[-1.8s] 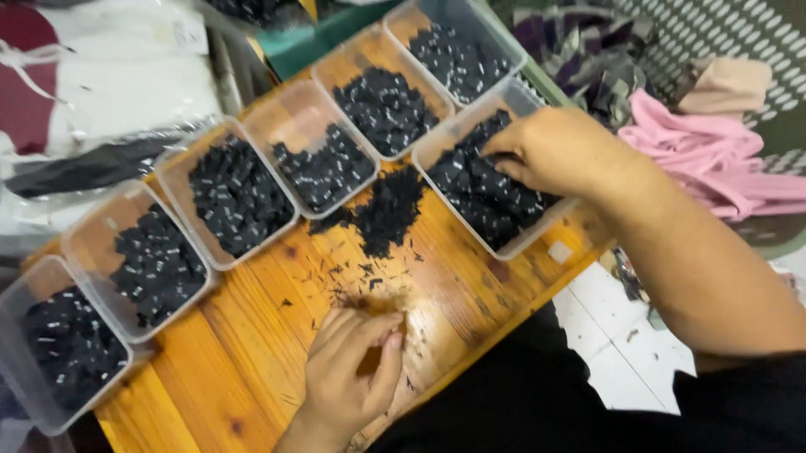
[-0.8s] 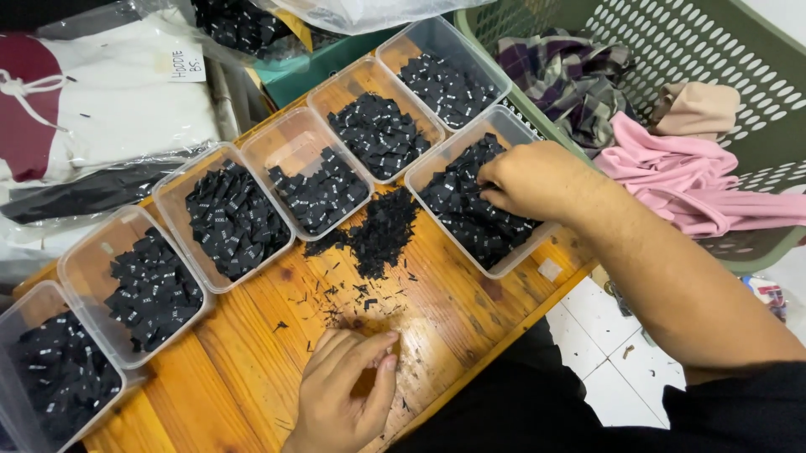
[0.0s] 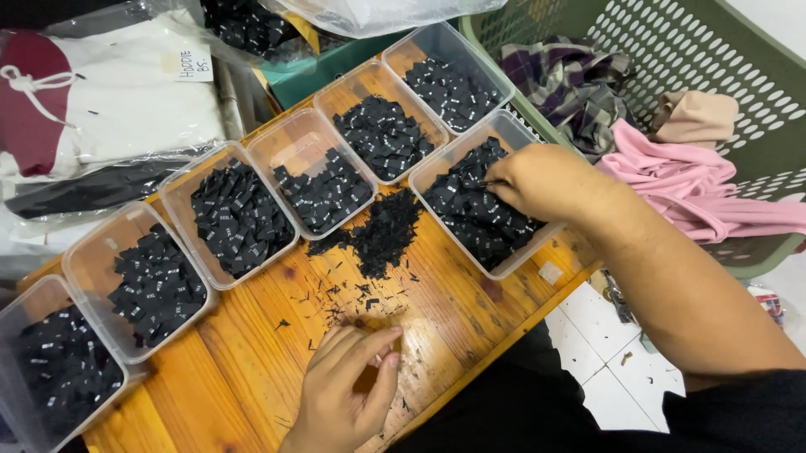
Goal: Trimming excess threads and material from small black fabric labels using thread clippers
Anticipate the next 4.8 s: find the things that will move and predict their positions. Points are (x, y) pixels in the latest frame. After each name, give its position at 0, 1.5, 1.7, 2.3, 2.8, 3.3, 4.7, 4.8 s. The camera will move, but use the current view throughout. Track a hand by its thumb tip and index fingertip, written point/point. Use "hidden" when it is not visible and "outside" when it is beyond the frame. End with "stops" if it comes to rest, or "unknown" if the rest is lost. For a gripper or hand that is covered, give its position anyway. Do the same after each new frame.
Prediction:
black thread clippers: hidden (395, 301) (399, 299) (399, 265) (461, 243) (465, 268) (374, 342) (376, 340)
small bunch of black labels: hidden (346, 305) (345, 306) (342, 323) (345, 320) (348, 320) (333, 334) (333, 333)
left hand: (397, 352)/(401, 334) (348, 319)/(351, 305) (338, 322)/(346, 311) (336, 332)/(353, 322) (329, 326)/(350, 299) (345, 332)/(361, 299) (317, 336)/(343, 276) (310, 333)/(335, 275)
right hand: (495, 190)/(487, 185) (355, 311)/(355, 307) (355, 318)/(362, 308) (364, 284)/(360, 284) (413, 253)/(411, 248) (427, 264)/(417, 243) (331, 361)/(330, 333) (332, 360)/(332, 333)

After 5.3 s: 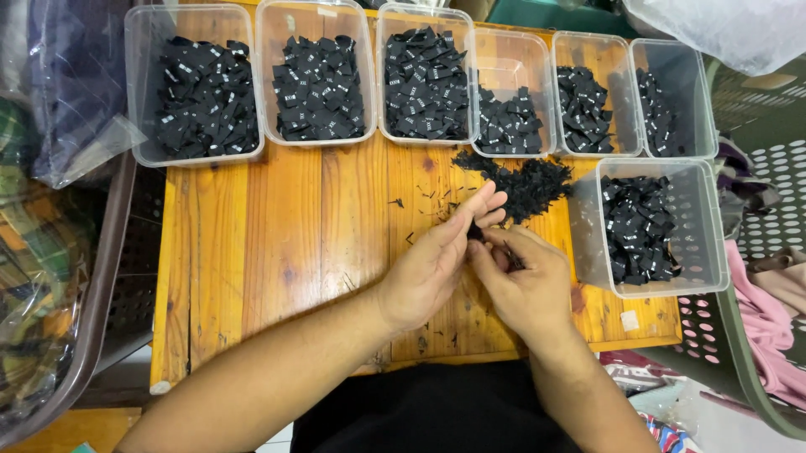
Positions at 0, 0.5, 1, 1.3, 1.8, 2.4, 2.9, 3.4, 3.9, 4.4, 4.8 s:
black thread clippers: (513, 258) (537, 236) (524, 236) (529, 237) (529, 237) (519, 249) (535, 248) (546, 246) (547, 243) (541, 245) (546, 240)
small bunch of black labels: (475, 232) (492, 223) (492, 221) (491, 224) (480, 224) (484, 239) (486, 233) (490, 231) (490, 229) (486, 240) (481, 235)
left hand: (460, 216)/(492, 182) (478, 228)/(489, 212) (478, 229)/(487, 208) (481, 232)/(483, 216) (480, 223)/(480, 212) (475, 233)/(492, 229) (470, 230)/(484, 220) (478, 234)/(484, 218) (481, 237)/(484, 226) (479, 246)/(477, 231) (484, 245)/(501, 222)
right hand: (473, 243)/(475, 238) (484, 235)/(494, 237) (484, 227)/(477, 229) (485, 232)/(484, 228) (479, 242)/(487, 228) (478, 245)/(482, 244) (484, 241)/(488, 221) (490, 238)/(495, 221) (487, 239)/(497, 215) (485, 243)/(493, 215) (498, 229)/(502, 208)

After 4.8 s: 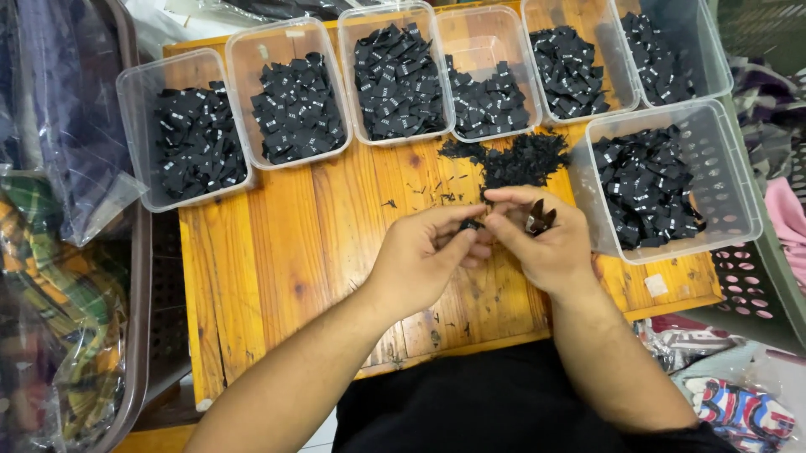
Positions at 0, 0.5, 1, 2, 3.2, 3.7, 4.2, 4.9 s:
black thread clippers: (539, 219) (535, 221) (547, 212) (514, 219) (539, 207) (534, 217) (525, 222) (521, 222)
small bunch of black labels: (470, 225) (460, 224) (444, 223) (426, 226) (435, 234) (429, 236) (419, 230) (430, 237)
black fabric label: hidden hidden (489, 218) (469, 210) (490, 219) (483, 211) (478, 217) (477, 218)
left hand: (473, 235)/(488, 208) (472, 229)/(472, 217) (451, 225)/(462, 211) (460, 215)/(459, 204) (473, 225)/(479, 214) (472, 226)/(473, 216) (469, 223)/(462, 215) (471, 227)/(477, 211)
right hand: (489, 216)/(489, 194) (482, 221)/(484, 211) (498, 210)/(500, 213) (526, 202)/(483, 199) (503, 211)/(500, 211) (493, 214)/(498, 208) (487, 221)/(488, 215) (478, 220)/(481, 212)

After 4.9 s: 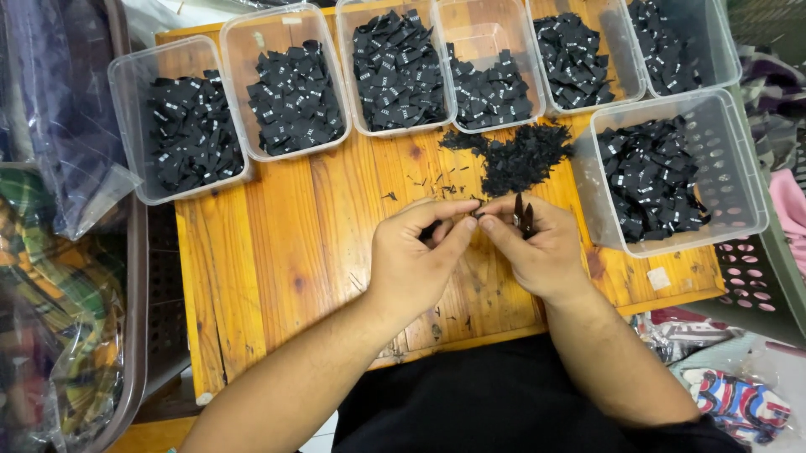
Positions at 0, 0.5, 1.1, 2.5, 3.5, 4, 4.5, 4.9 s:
black thread clippers: (523, 216) (523, 214) (527, 213) (523, 214) (540, 199) (535, 205) (522, 211) (523, 211)
small bunch of black labels: (429, 232) (431, 234) (434, 232) (424, 228) (418, 224) (416, 222) (357, 166) (365, 158)
black fabric label: (477, 213) (478, 213) (482, 212) (476, 211) (472, 203) (470, 201) (403, 132) (403, 163)
left hand: (472, 222)/(478, 205) (477, 219)/(481, 202) (481, 216)/(481, 197) (469, 213)/(470, 205) (466, 210)/(466, 200) (465, 205)/(464, 198) (400, 141)/(401, 134) (391, 142)/(392, 115)
right hand: (479, 214)/(482, 206) (478, 212)/(484, 202) (480, 212)/(483, 201) (481, 218)/(485, 208) (505, 196)/(495, 189) (501, 200)/(492, 195) (489, 201)/(484, 198) (489, 202)/(484, 201)

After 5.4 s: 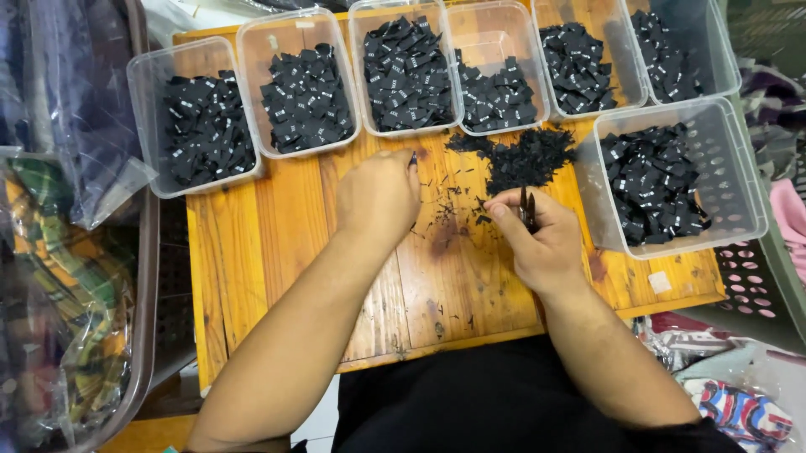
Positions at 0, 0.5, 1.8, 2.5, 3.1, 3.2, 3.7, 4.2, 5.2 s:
small bunch of black labels: hidden hidden (451, 227) (438, 223) stops
left hand: (416, 171)/(415, 168) (395, 119)/(396, 100) (457, 218)/(476, 173) (479, 220)/(479, 214) (471, 222)/(475, 223) (476, 223)/(476, 223) (480, 216)/(482, 212) (476, 211)/(479, 208) (475, 218)/(477, 220)
right hand: (495, 200)/(489, 199) (492, 200)/(485, 198) (482, 211)/(483, 200) (481, 219)/(489, 205) (483, 218)/(489, 211) (484, 217)/(488, 211) (486, 211)/(491, 205) (487, 214)/(492, 207) (488, 219)/(489, 214)

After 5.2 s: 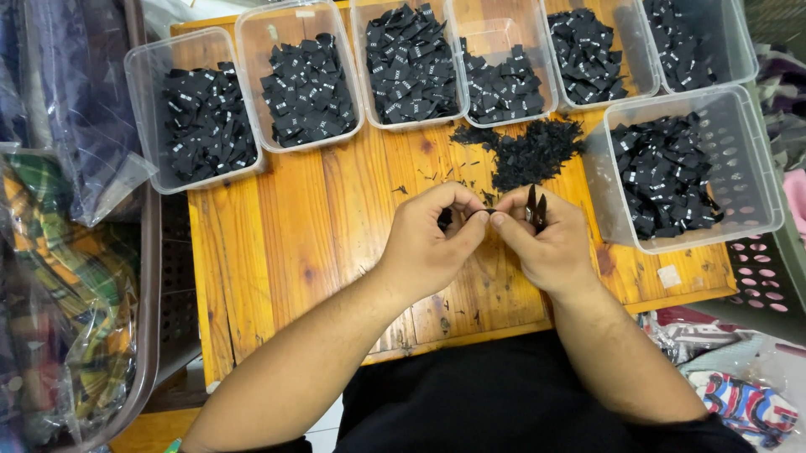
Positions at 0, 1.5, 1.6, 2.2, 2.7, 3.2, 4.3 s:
black thread clippers: (535, 210) (538, 205) (538, 206) (525, 212) (509, 214) (509, 225) (516, 228)
small bunch of black labels: (445, 219) (441, 220) (440, 220) (421, 209) (422, 211) (431, 219) (434, 223)
black fabric label: (490, 210) (494, 206) (493, 205) (469, 183) (466, 188) (479, 205) (483, 207)
left hand: (483, 214)/(485, 215) (487, 214)/(487, 211) (489, 212)/(490, 208) (470, 193)/(471, 177) (463, 192)/(465, 186) (466, 199)/(469, 196) (473, 203)/(475, 201)
right hand: (495, 214)/(497, 209) (498, 207)/(500, 202) (497, 206)/(499, 202) (536, 190)/(492, 186) (499, 208)/(492, 195) (485, 217)/(482, 204) (489, 217)/(488, 206)

